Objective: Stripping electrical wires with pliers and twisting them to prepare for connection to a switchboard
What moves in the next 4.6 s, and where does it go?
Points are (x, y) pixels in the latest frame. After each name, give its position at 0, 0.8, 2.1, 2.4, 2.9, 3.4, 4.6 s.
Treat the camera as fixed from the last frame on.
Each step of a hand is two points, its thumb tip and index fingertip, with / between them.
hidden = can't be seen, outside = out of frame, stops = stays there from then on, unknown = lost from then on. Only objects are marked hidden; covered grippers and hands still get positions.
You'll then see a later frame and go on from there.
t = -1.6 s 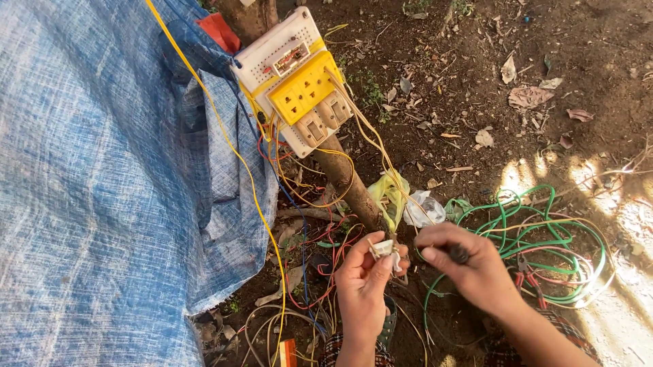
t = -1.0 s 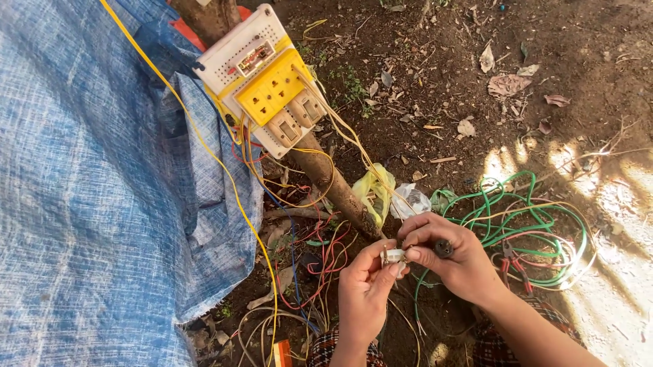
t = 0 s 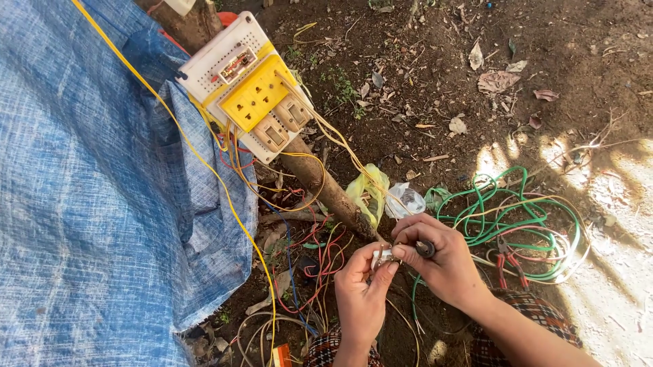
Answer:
white two-pin plug body: (382, 257) (383, 261) (383, 265) (382, 265) (386, 271) (375, 267) (337, 253)
black-handled screwdriver: (424, 248) (424, 249) (423, 260) (422, 259) (411, 253) (416, 248) (383, 267)
left hand: (396, 263)/(387, 244) (392, 267)/(390, 248) (407, 268)/(404, 272) (405, 266)/(405, 263) (392, 267)/(400, 265) (382, 268)/(386, 257) (335, 253)/(332, 238)
right hand: (391, 252)/(398, 250) (391, 254)/(398, 252) (389, 260)/(387, 257) (387, 259)/(384, 254) (380, 258)/(376, 254) (385, 259)/(381, 252) (352, 271)/(357, 274)

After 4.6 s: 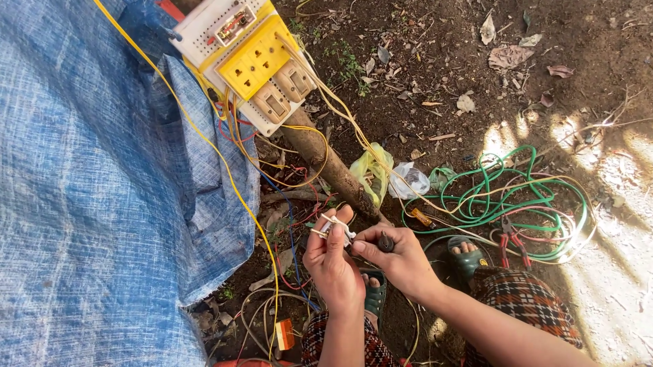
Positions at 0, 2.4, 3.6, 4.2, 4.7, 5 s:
white two-pin plug body: (338, 228) (340, 249) (366, 224) (368, 227) (374, 223) (375, 220)
black-handled screwdriver: (385, 243) (433, 144) (419, 219) (401, 219) (403, 227) (405, 224)
left hand: (336, 228)/(333, 213) (334, 246)/(339, 238) (373, 223)/(374, 211) (370, 225)/(375, 214) (361, 223)/(385, 210) (366, 222)/(386, 210)
right hand: (353, 246)/(358, 249) (419, 159)/(418, 147) (389, 242)/(384, 230) (377, 227)/(375, 223) (384, 234)/(378, 221) (382, 233)/(383, 229)

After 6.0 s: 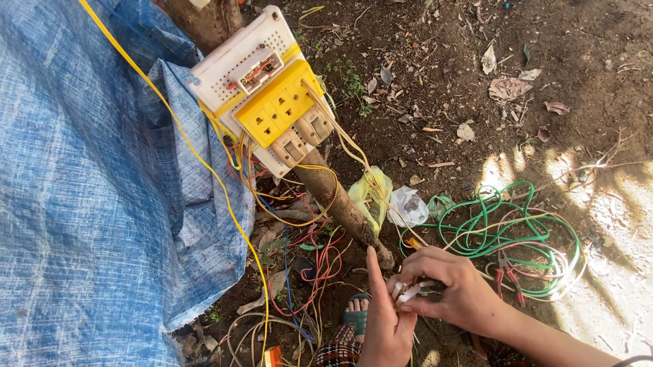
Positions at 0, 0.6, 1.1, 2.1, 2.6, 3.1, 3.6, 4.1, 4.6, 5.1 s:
white two-pin plug body: (400, 291) (407, 283) (412, 283) (412, 304) (413, 303) (420, 310) (420, 310) (421, 310) (424, 315) (421, 318)
white plug cover: (409, 295) (409, 292) (411, 293) (413, 311) (413, 311) (421, 317) (423, 317) (423, 317) (425, 322) (423, 325)
black-handled screwdriver: (433, 288) (446, 276) (454, 277) (452, 305) (461, 304) (454, 308) (451, 316) (464, 305) (457, 321) (468, 322)
left hand: (417, 297)/(370, 247) (419, 297)/(397, 276) (411, 301)/(395, 287) (423, 317)/(413, 300) (416, 316)/(417, 293) (424, 321)/(421, 297) (422, 317)/(419, 297) (428, 319)/(422, 296) (429, 325)/(426, 299) (419, 327)/(426, 304)
right hand: (397, 308)/(399, 285) (413, 297)/(405, 277) (418, 293)/(415, 277) (416, 316)/(408, 298) (428, 313)/(425, 308) (425, 331)/(416, 304) (421, 343)/(410, 298) (427, 309)/(431, 309) (425, 331)/(421, 309) (432, 341)/(418, 306)

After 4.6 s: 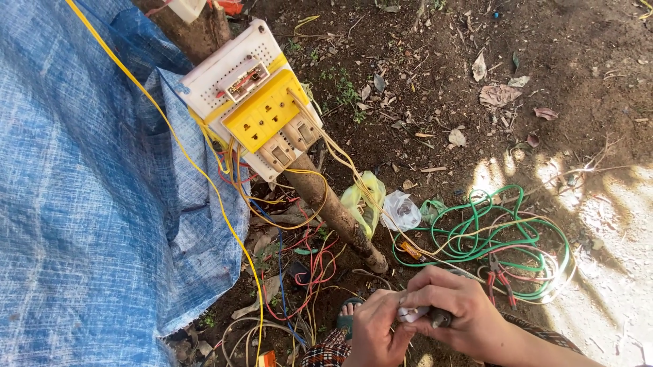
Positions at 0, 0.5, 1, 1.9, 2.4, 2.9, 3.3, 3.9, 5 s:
white two-pin plug body: (409, 312) (405, 314) (409, 304) (421, 318) (420, 315) (427, 317) (421, 295) (416, 296) (410, 307)
white plug cover: (410, 318) (407, 321) (411, 312) (426, 325) (422, 322) (429, 325) (420, 302) (415, 301) (411, 313)
black-handled screwdriver: (440, 317) (449, 317) (459, 323) (451, 327) (455, 318) (459, 319) (446, 309) (442, 307) (439, 312)
left hand: (412, 321)/(413, 297) (403, 323)/(412, 302) (409, 314)/(410, 289) (415, 328)/(420, 296) (419, 327)/(423, 308) (420, 313)/(423, 296) (417, 313)/(406, 283) (410, 301)/(405, 280) (428, 319)/(421, 279)
right hand: (409, 327)/(406, 306) (415, 336)/(402, 303) (422, 331)/(414, 307) (409, 333)/(412, 306) (423, 334)/(413, 309) (425, 331)/(414, 311) (414, 301)/(417, 286) (412, 304)/(407, 288) (409, 314)/(408, 298)

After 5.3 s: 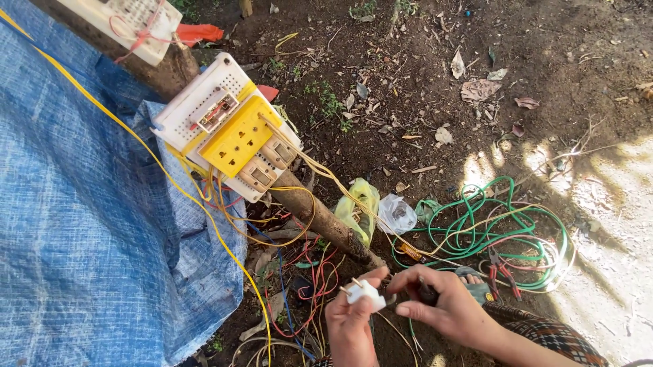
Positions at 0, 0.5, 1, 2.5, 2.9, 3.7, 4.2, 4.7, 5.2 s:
white two-pin plug body: (364, 295) (370, 294) (399, 301) (412, 320) (415, 320) (412, 312) (413, 315) (407, 317) (411, 321)
white plug cover: (367, 301) (373, 300) (399, 307) (415, 326) (418, 326) (413, 319) (412, 322) (407, 324) (414, 330)
black-handled screwdriver: (426, 294) (415, 308) (439, 308) (447, 331) (450, 326) (471, 312) (475, 325) (468, 320) (466, 325)
left hand: (367, 297)/(378, 282) (385, 302)/(389, 287) (408, 307)/(401, 287) (421, 321)/(412, 296) (409, 323)/(411, 299) (406, 323)/(409, 298) (399, 324)/(404, 298) (389, 332)/(397, 302) (412, 338)/(408, 308)
right hand: (396, 311)/(393, 294) (386, 314)/(380, 307) (407, 308)/(397, 299) (416, 335)/(409, 312) (416, 337)/(407, 310) (434, 318)/(425, 312) (436, 331)/(429, 318) (432, 325)/(426, 317) (430, 322)/(428, 318)

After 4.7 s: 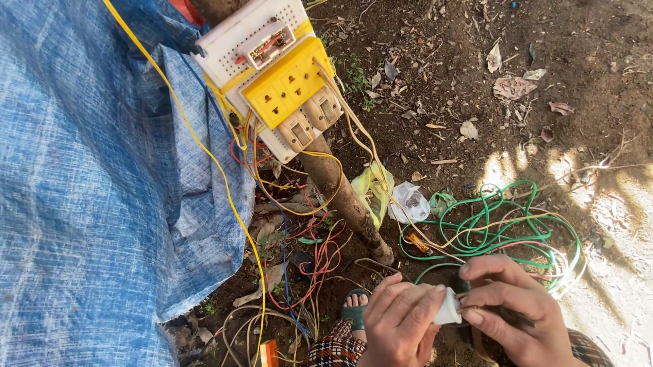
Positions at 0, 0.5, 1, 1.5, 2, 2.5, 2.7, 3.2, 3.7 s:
white two-pin plug body: (447, 306) (451, 310) (448, 314) (437, 330) (448, 330) (439, 329) (444, 335) (434, 328) (432, 310)
white plug cover: (447, 313) (453, 320) (449, 324) (440, 339) (449, 338) (440, 338) (445, 343) (437, 334) (433, 318)
black-handled screwdriver: (513, 318) (513, 323) (489, 325) (507, 350) (520, 342) (503, 346) (508, 353) (496, 341) (477, 316)
left hand: (436, 319)/(441, 288) (456, 329)/(449, 297) (449, 331)/(446, 306) (447, 337)/(442, 312) (456, 351)/(446, 328) (454, 344)/(444, 317) (456, 350)/(443, 321) (440, 343)/(439, 316) (445, 334)/(425, 281)
right hand: (470, 318)/(462, 309) (470, 315)/(467, 310) (449, 336)/(442, 304) (458, 357)/(453, 329) (474, 336)/(463, 329) (459, 337)/(450, 332) (465, 346)/(445, 336) (453, 357)/(440, 312) (440, 320)/(430, 301)

